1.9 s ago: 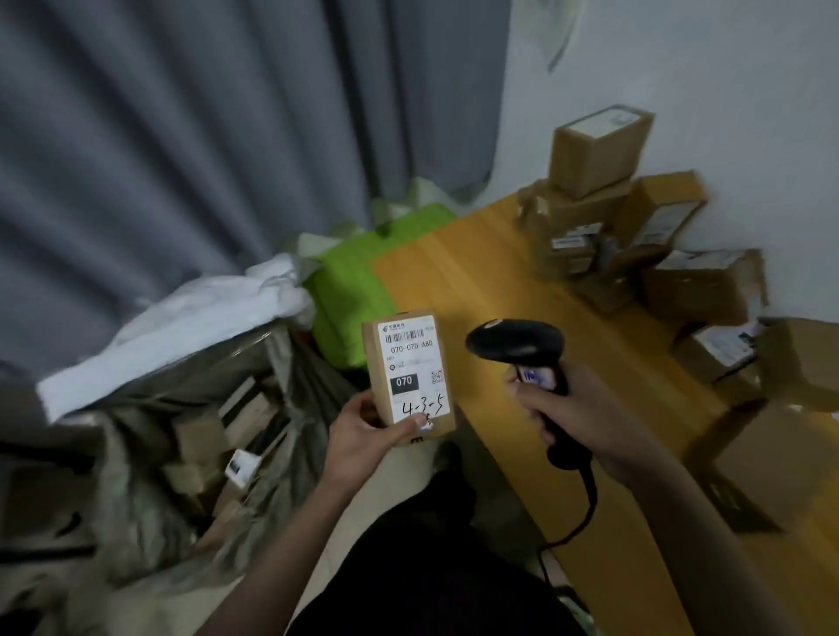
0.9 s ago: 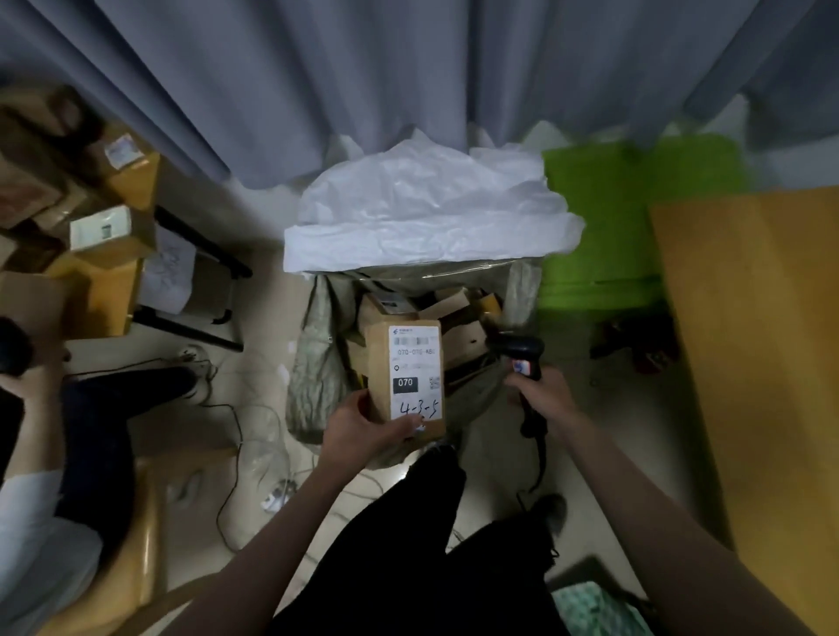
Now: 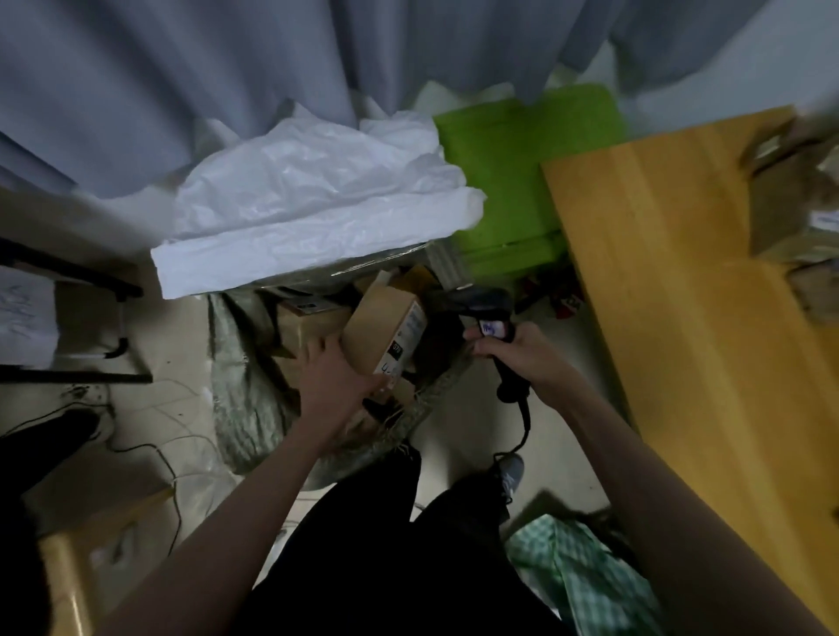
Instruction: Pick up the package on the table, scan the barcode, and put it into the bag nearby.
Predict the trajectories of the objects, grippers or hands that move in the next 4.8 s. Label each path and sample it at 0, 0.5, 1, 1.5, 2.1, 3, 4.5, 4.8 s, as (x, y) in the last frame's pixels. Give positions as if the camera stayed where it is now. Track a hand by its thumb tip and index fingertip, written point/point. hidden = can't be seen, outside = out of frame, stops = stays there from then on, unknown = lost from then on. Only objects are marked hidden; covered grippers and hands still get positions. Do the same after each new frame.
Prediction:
black barcode scanner: (494, 328) (493, 327) (485, 337) (577, 331) outside outside outside outside
cardboard box labeled 070: (384, 333) (361, 308) stops
left hand: (391, 376)/(339, 336) (354, 356)/(324, 301) (382, 346)/(389, 309) (431, 295)/(433, 275) (788, 429)/(778, 389) outside outside outside
right hand: (475, 346)/(466, 339) (476, 348)/(470, 336) (470, 351)/(477, 361) (553, 347)/(550, 345) outside outside outside outside

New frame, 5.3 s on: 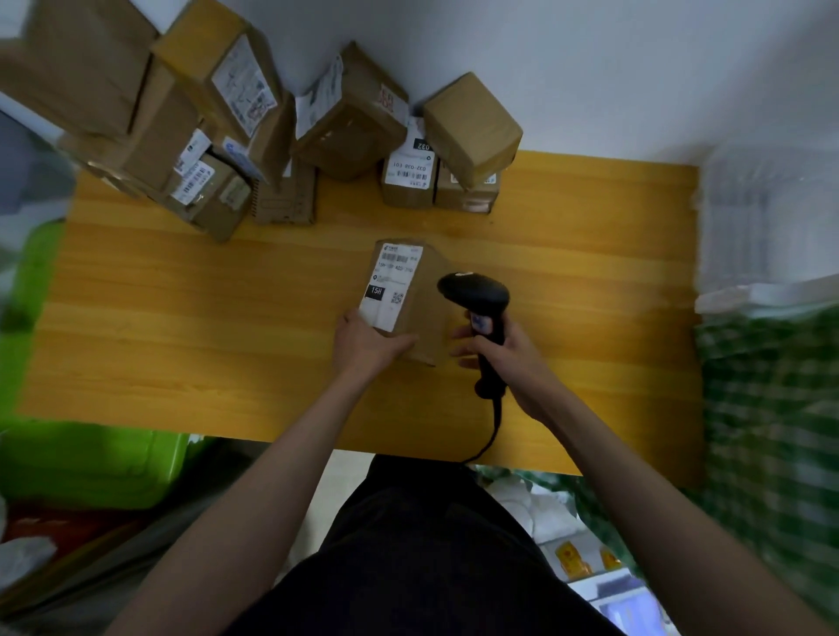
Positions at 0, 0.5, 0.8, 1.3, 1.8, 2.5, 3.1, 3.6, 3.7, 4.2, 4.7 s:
black barcode scanner: (485, 319) (554, 283) (517, 276) (499, 368) (361, 485) outside outside outside outside outside outside
cardboard box labeled 15H: (405, 298) (402, 280) (364, 307) (340, 423) outside outside outside outside outside outside outside
left hand: (418, 334)/(362, 312) (404, 339)/(344, 264) (345, 355)/(309, 240) (319, 441)/(270, 323) (248, 604)/(148, 518) outside outside outside outside outside outside
right hand: (465, 341)/(467, 313) (535, 309)/(531, 302) (539, 305)/(521, 284) (534, 381)/(487, 361) (397, 513)/(355, 493) outside outside outside outside outside outside

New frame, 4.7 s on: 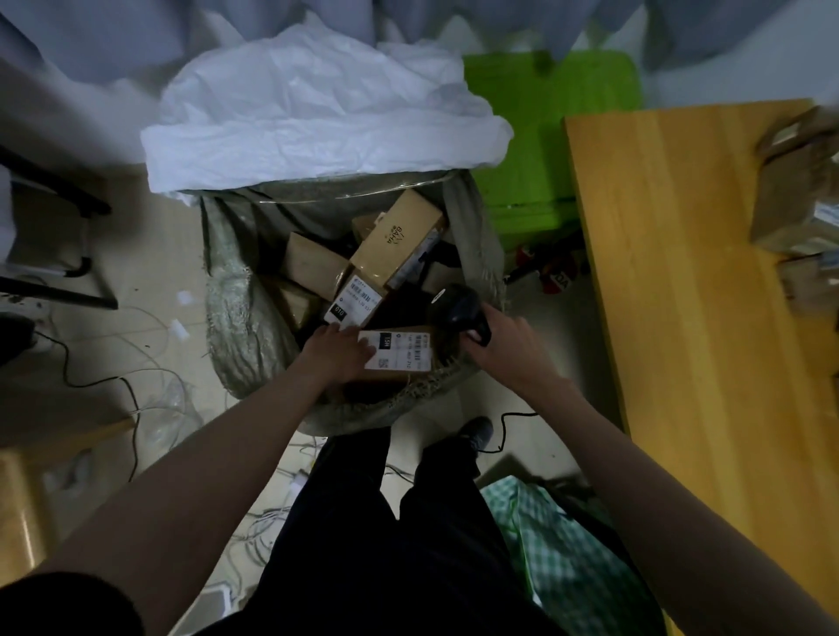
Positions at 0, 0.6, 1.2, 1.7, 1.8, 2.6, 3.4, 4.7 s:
black barcode scanner: (461, 315) (514, 317) outside outside outside outside outside outside
cardboard box labeled 15H: (393, 354) (342, 361) stops
left hand: (369, 350)/(364, 340) (427, 295)/(419, 275) (777, 349)/(768, 315) outside outside outside outside outside
right hand: (465, 333)/(468, 317) (507, 338)/(511, 336) outside outside outside outside outside outside

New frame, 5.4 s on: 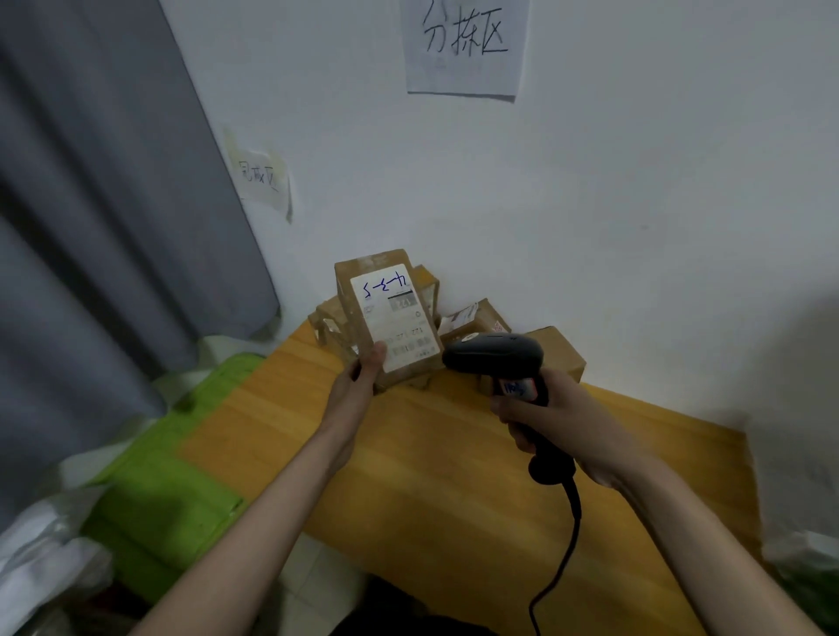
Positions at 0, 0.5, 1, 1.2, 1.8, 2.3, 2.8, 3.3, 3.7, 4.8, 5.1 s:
black barcode scanner: (516, 383) (327, 429) outside outside outside outside outside (332, 416) (456, 368) (453, 344) (438, 344)
cardboard box with blue 4-3-5 writing: (389, 319) (200, 443) outside outside outside outside outside stops
cardboard box with red 4-2-97 writing: (333, 321) (333, 321) (333, 321) (333, 321) (333, 321) (333, 321) (333, 321) (333, 321) (333, 321) (355, 311) (328, 326)
left hand: (383, 342)/(388, 344) (189, 472)/(216, 469) outside outside outside outside outside (202, 485)/(181, 451) (347, 407)/(326, 384) (355, 320)/(331, 298) (326, 324)/(299, 330)
right hand: (490, 404)/(492, 395) (313, 462)/(318, 455) outside outside outside outside outside (316, 441)/(316, 434) (441, 383)/(442, 379) (439, 351)/(441, 344) (423, 354)/(424, 347)

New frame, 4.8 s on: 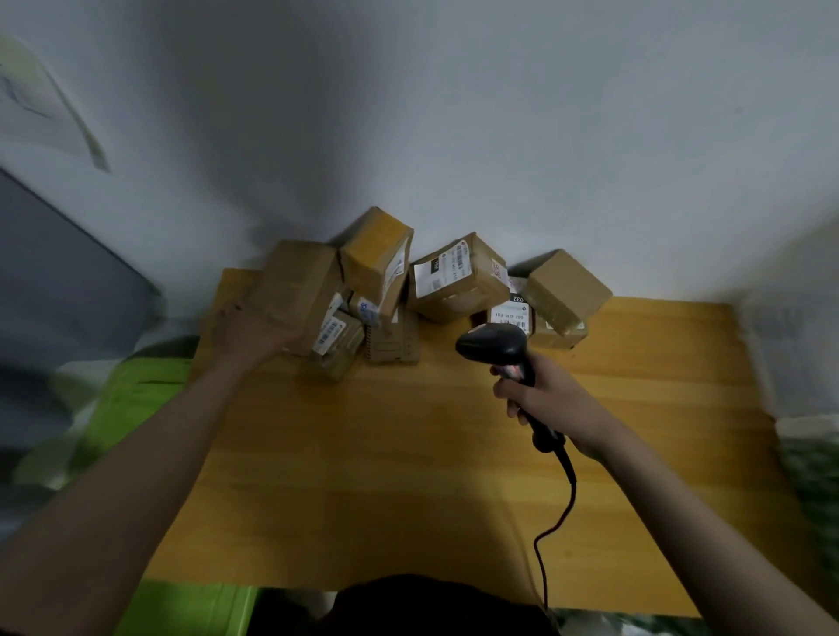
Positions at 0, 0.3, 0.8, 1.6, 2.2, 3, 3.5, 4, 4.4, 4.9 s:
black barcode scanner: (513, 368) (498, 383) (602, 445) (828, 502) outside outside outside outside outside outside
cardboard box with red 4-2-97 writing: (292, 294) (272, 340) (444, 358) (529, 371) (542, 353) (389, 532) outside outside outside outside
left hand: (315, 331)/(254, 297) (294, 383)/(239, 384) (486, 476)/(470, 451) (631, 511)/(571, 447) (621, 485)/(564, 425) outside/(388, 621) outside outside outside outside
right hand: (496, 387)/(491, 371) (482, 405)/(477, 390) (578, 469)/(571, 425) (802, 524)/(776, 491) (822, 566)/(808, 560) outside outside outside outside outside

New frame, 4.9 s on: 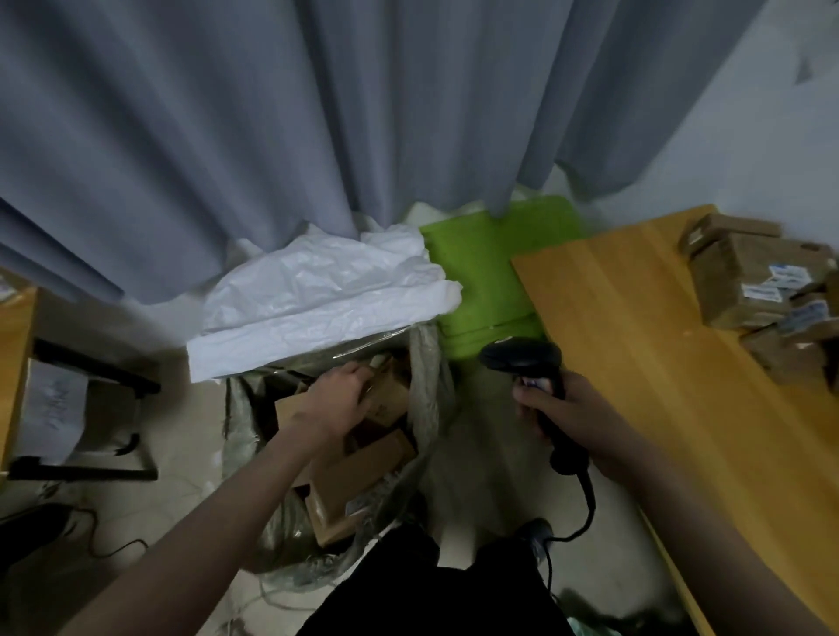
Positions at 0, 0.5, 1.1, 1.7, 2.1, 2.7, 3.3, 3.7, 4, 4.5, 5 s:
black barcode scanner: (539, 382) outside outside outside outside outside outside outside outside (701, 442) (506, 443)
yellow-brown box with red 4-2-88 writing: outside outside outside outside outside outside outside outside (766, 353) (493, 355) (334, 411)
left hand: (370, 395)/(372, 374) (593, 347)/(595, 315) outside outside outside outside outside outside (788, 374)/(779, 352) (491, 386)/(476, 362) (327, 441)/(292, 399)
right hand: (515, 390)/(519, 399) (808, 414)/(801, 422) outside outside outside outside outside outside outside (674, 449)/(671, 461) (486, 454)/(488, 463)

